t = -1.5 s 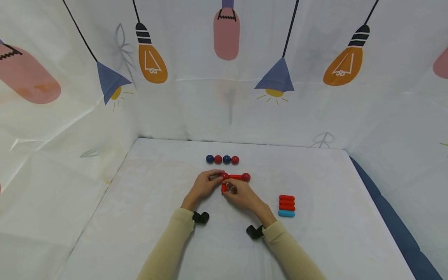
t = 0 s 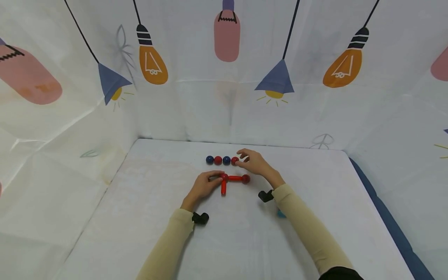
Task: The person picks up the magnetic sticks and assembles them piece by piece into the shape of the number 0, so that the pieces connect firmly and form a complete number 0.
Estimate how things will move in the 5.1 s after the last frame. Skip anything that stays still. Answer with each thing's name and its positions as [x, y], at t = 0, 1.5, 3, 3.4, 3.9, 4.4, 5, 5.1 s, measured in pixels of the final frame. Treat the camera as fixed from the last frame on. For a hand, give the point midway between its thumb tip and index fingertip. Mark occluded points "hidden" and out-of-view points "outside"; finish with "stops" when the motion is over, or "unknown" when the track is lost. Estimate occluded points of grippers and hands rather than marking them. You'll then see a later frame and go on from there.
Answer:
red magnetic ball: [234, 161] [235, 162] [242, 163] [242, 167] [237, 179] [233, 186] [230, 189] [230, 189]
right hand: [237, 160] [237, 162] [244, 165] [244, 169] [238, 181] [235, 189] [232, 191] [232, 192]

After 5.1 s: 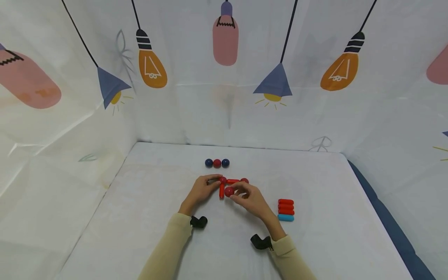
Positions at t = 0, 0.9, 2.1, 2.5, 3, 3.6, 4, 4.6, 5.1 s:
red magnetic ball: [229, 191] [224, 197] [222, 202] stops
right hand: [231, 194] [226, 200] [223, 204] [222, 204] unknown

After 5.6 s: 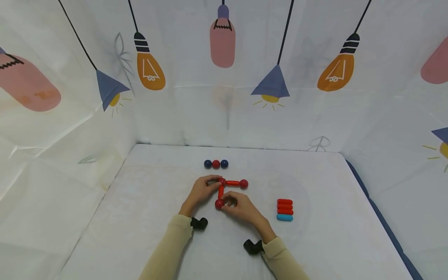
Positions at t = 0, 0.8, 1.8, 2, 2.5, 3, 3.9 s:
right hand: [222, 206] [221, 207] [253, 201] [260, 199] [276, 196] [284, 197] [288, 204]

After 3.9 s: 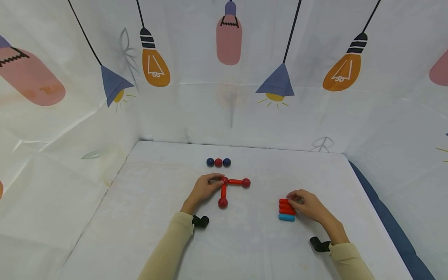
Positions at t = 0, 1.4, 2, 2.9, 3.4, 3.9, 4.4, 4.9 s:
red magnetic stick: [286, 201] [280, 197] [261, 198] [242, 205] [240, 204] [239, 204] [236, 205] [236, 207]
right hand: [291, 203] [283, 200] [264, 203] [243, 208] [241, 209] [240, 207] [237, 208] [238, 212]

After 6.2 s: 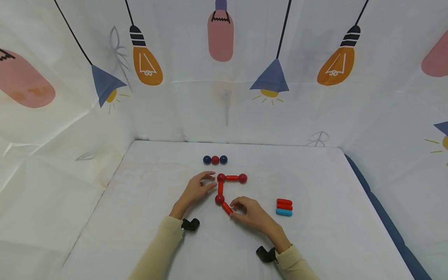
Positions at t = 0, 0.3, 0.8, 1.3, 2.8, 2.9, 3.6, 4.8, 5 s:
red magnetic ball: [219, 200] [219, 200] [223, 195] [227, 190] [235, 182] [234, 183] [234, 183] [232, 185] [232, 186]
red magnetic stick: [227, 208] [227, 209] [230, 205] [233, 199] [233, 192] [233, 192] [233, 192] [231, 195] [230, 196]
red magnetic ball: [221, 178] [221, 178] [223, 175] [226, 170] [233, 164] [234, 164] [233, 164] [231, 167] [231, 167]
red magnetic ball: [243, 178] [243, 178] [244, 175] [247, 170] [254, 164] [254, 164] [253, 164] [251, 167] [251, 167]
red magnetic stick: [232, 178] [232, 178] [234, 175] [237, 170] [244, 164] [243, 164] [244, 164] [241, 167] [241, 166]
red magnetic stick: [221, 188] [221, 188] [223, 185] [226, 180] [234, 173] [234, 173] [233, 173] [231, 176] [231, 176]
left hand: [216, 180] [217, 195] [222, 197] [226, 192] [233, 183] stops
right hand: [230, 214] [230, 216] [233, 212] [236, 206] [233, 195] [233, 195] [234, 196] [231, 202] [232, 202]

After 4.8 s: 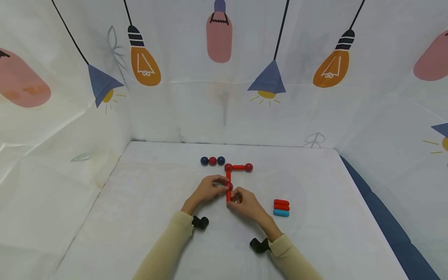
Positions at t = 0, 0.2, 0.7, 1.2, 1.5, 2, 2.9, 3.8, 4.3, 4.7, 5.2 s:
dark blue magnetic ball: [221, 161] [221, 161] [221, 161] [221, 161] [221, 161] [221, 161] [221, 161] [222, 159] [219, 165] [219, 185] [223, 204]
left hand: [229, 186] [229, 186] [229, 186] [228, 187] [228, 187] [227, 189] [215, 163] [221, 161] [219, 167] [219, 187] [223, 206]
right hand: [229, 203] [229, 203] [229, 203] [228, 204] [230, 201] [231, 190] stops

